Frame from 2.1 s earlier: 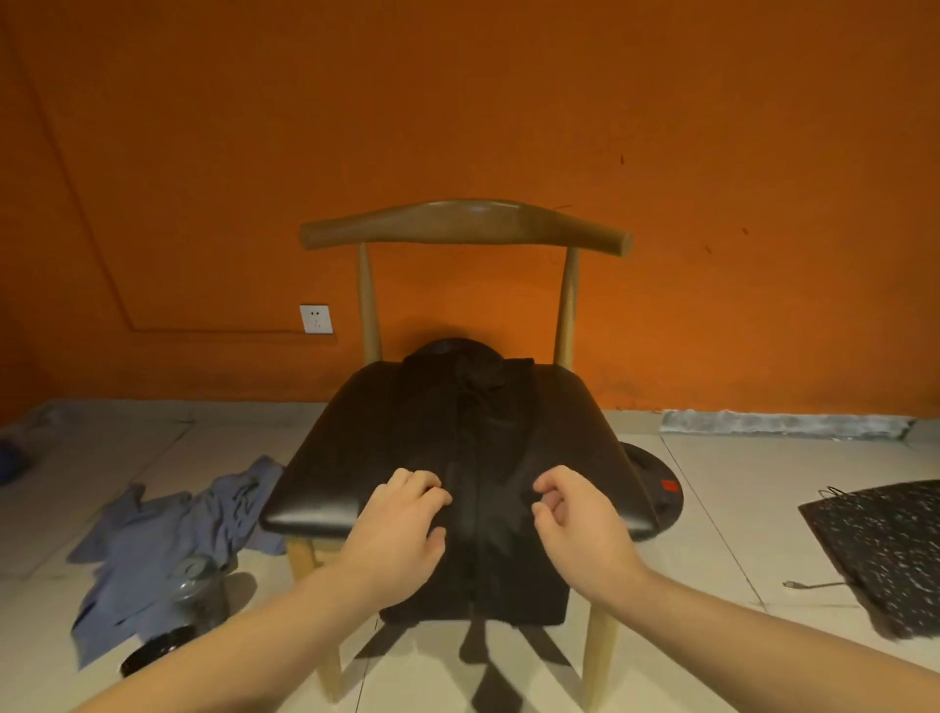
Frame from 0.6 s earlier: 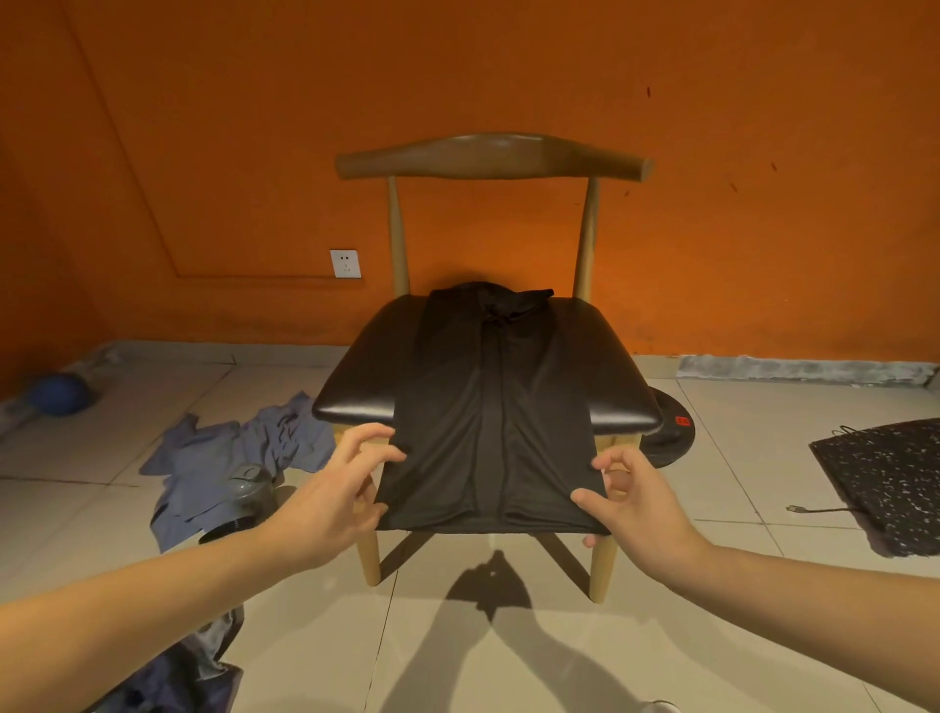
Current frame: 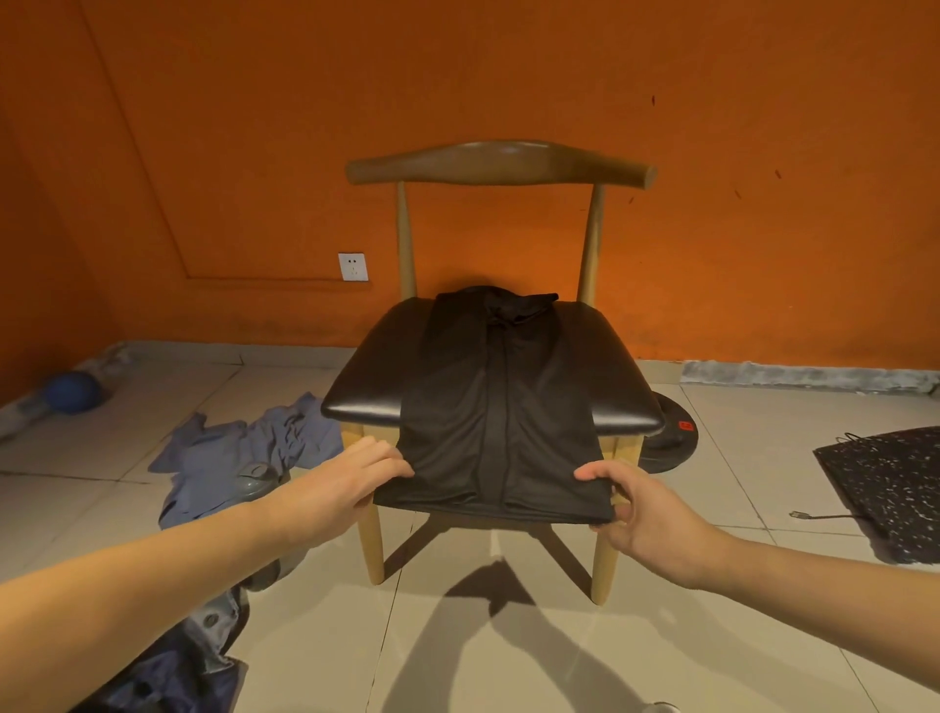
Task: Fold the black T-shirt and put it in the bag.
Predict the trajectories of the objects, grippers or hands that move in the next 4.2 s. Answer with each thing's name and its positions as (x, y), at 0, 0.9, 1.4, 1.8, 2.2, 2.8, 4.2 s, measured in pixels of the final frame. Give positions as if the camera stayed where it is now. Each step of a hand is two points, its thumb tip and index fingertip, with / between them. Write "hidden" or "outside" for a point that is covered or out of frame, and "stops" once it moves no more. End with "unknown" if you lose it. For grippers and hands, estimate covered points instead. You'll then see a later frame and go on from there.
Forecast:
black T-shirt: (496, 409) (501, 397) (502, 360) (499, 367) (492, 360) (489, 342) (496, 348)
left hand: (378, 492)/(414, 470) (440, 442)/(446, 447) (438, 282)/(448, 289) (442, 306)/(420, 305) (449, 318)/(433, 300) (486, 352)/(471, 341) (451, 267)/(446, 268)
right hand: (595, 537)/(569, 485) (606, 428)/(592, 433) (576, 299)/(559, 296) (555, 324)/(562, 321) (523, 318)/(534, 298) (495, 347)/(506, 335) (525, 286)/(528, 268)

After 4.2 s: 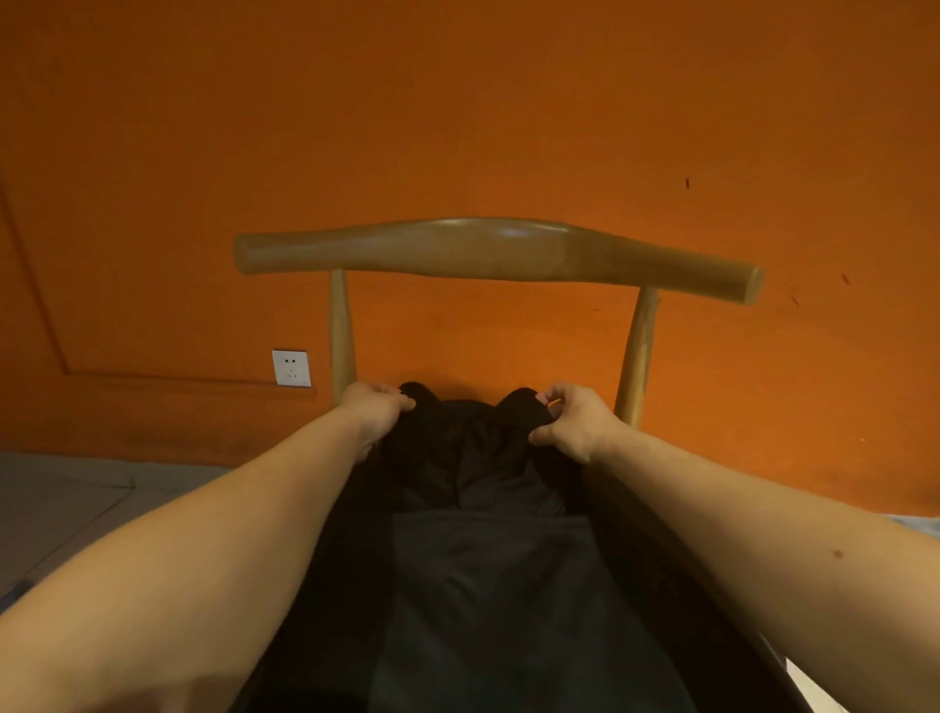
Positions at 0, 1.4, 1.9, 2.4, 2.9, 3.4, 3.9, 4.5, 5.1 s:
black T-shirt: (482, 544) (497, 682) (495, 666) (497, 679) (497, 679) (497, 679) (487, 685) outside hidden
left hand: (413, 403)/(404, 402) (364, 671)/(371, 672) outside (498, 582)/(470, 522) (495, 617)/(450, 538) (421, 619)/(371, 549) (375, 627)/(318, 596) outside unknown
right hand: (531, 440)/(536, 411) (646, 656)/(644, 658) outside (507, 567)/(528, 517) (514, 587)/(544, 527) (562, 614)/(602, 560) (608, 660)/(623, 622) outside/(490, 633) outside

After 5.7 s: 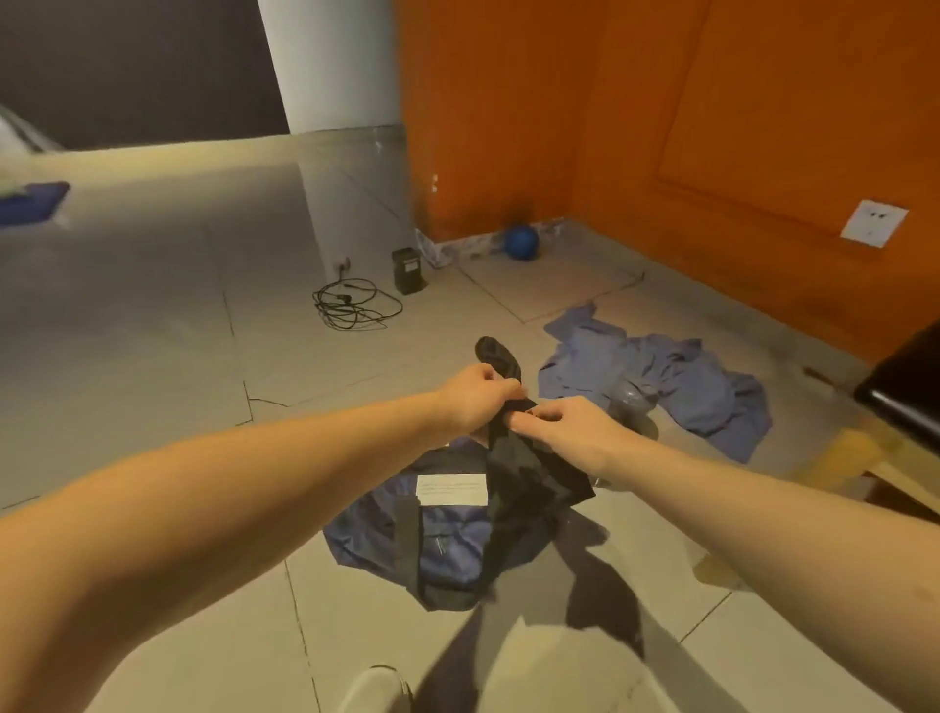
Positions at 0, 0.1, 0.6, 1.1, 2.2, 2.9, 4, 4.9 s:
black T-shirt: (526, 463) (501, 468) (479, 451) (440, 438) (429, 464) (391, 463) (399, 466) (459, 450)
navy duffel bag: (426, 526) (426, 526) (433, 507) (430, 501) (438, 509) (437, 512) (435, 517) (443, 522)
left hand: (522, 385)/(512, 394) (495, 385)/(496, 402) (419, 481)/(417, 469) (415, 512)/(399, 511) (417, 526)/(394, 514) (361, 446)/(375, 431) (384, 452)/(381, 435) (434, 397)/(431, 391)
right hand: (499, 408)/(523, 444) (473, 420)/(501, 449) (478, 427)/(491, 440) (443, 396)/(452, 408) (470, 483)/(467, 486) (410, 455)/(403, 437) (402, 464)/(403, 453) (417, 477)/(425, 467)

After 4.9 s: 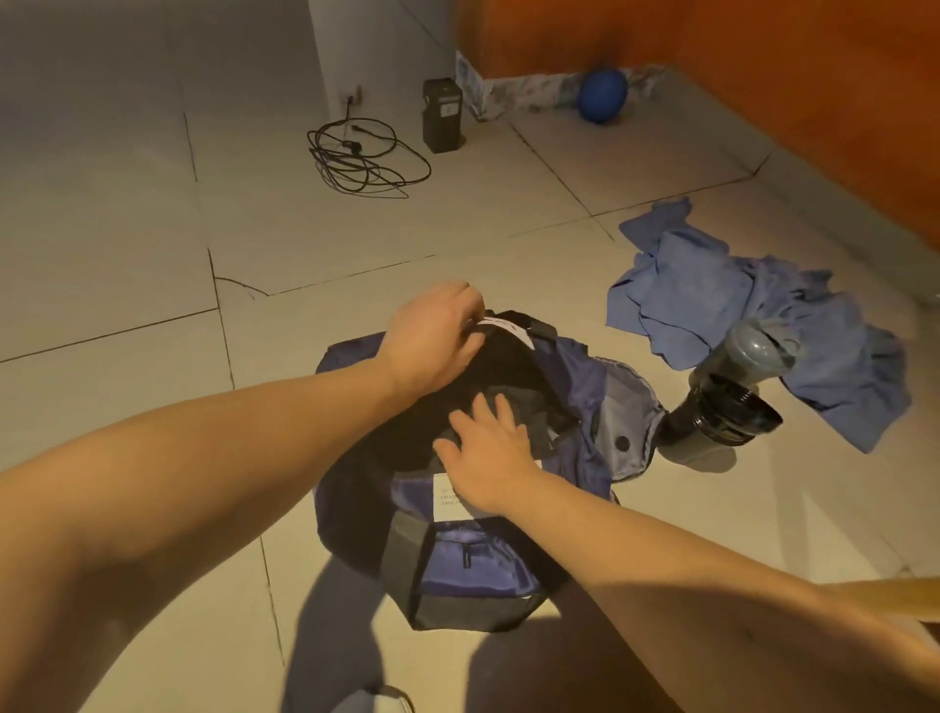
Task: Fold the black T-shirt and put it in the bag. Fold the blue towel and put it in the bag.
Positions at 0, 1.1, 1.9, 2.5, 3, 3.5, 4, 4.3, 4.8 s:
navy duffel bag: (470, 492) (590, 415) stops
blue towel: (683, 287) (683, 287) (683, 287) (684, 282) (689, 273) (795, 226) outside outside hidden
left hand: (482, 324)/(477, 313) (808, 402)/(752, 384) (732, 279)/(732, 284) (665, 316)/(660, 305) (682, 287)/(672, 283) (779, 150)/(768, 150) outside unknown
right hand: (443, 437)/(454, 417) outside (841, 301)/(867, 308) (703, 318)/(714, 311) (695, 326)/(717, 315) (839, 168)/(825, 165) outside unknown

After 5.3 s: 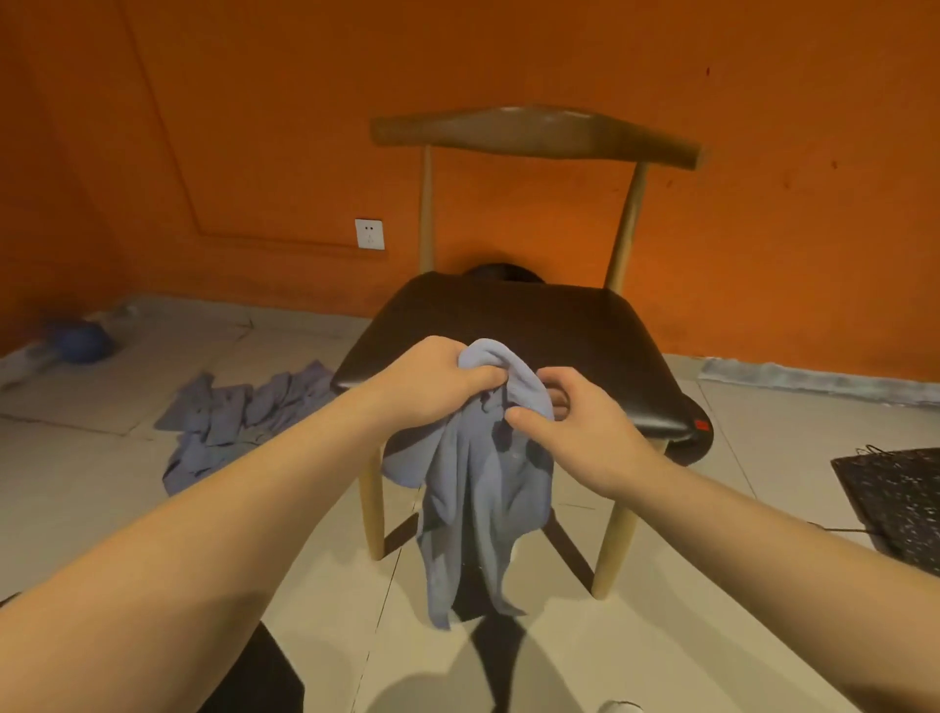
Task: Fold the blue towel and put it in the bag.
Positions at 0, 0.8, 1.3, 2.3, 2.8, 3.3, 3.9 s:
blue towel: (477, 463) (501, 520) (486, 517) (515, 458) (520, 388) (521, 378) (514, 394)
left hand: (501, 369)/(476, 400) (509, 419)/(505, 415) (474, 424)/(470, 412) (421, 294)/(414, 304) (429, 262)/(435, 272) (459, 275)/(453, 271) (447, 327)/(441, 330)
right hand: (505, 407)/(521, 381) (539, 450)/(538, 404) (549, 398)/(545, 428) (659, 309)/(651, 332) (614, 291)/(612, 294) (598, 286)/(606, 286) (601, 315)/(596, 315)

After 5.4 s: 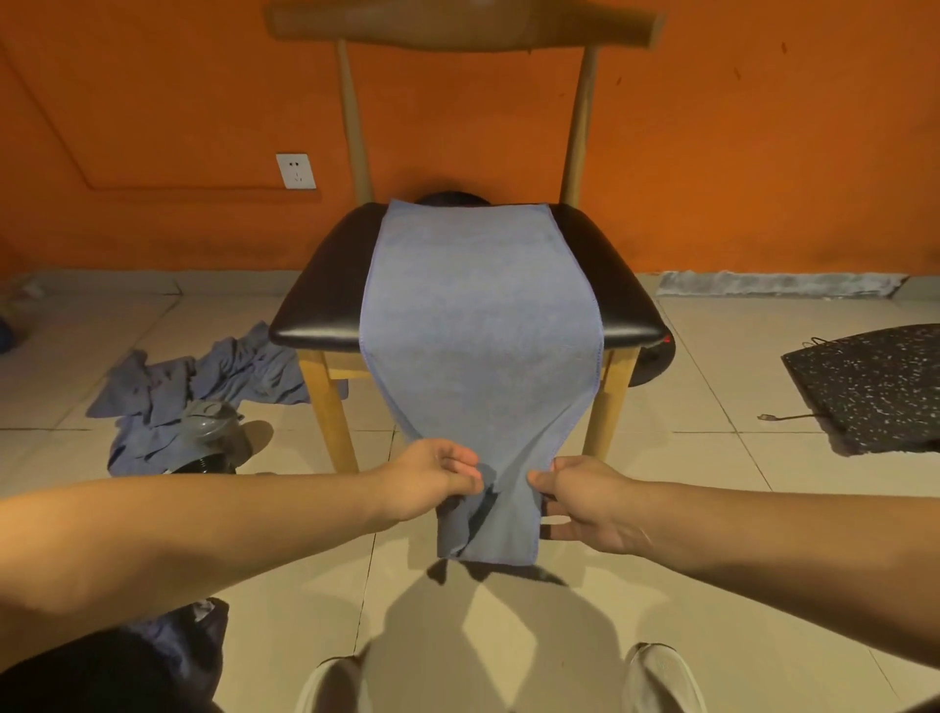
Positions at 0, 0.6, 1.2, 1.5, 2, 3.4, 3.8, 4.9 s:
blue towel: (482, 368) (481, 373) (479, 336) (481, 331) (482, 333) (480, 287) (485, 298) (470, 192)
left hand: (478, 489)/(475, 467) (433, 540)/(438, 512) (417, 439)/(434, 455) (430, 487)/(440, 426) (442, 403)/(420, 406) (415, 186)/(398, 199) (411, 206)/(405, 207) (370, 5)/(366, 8)
right hand: (528, 477)/(518, 479) (582, 467)/(563, 458) (610, 414)/(596, 396) (626, 401)/(624, 384) (615, 397)/(609, 390) (542, 166)/(549, 186) (532, 198)/(539, 205) (598, 70)/(604, 68)

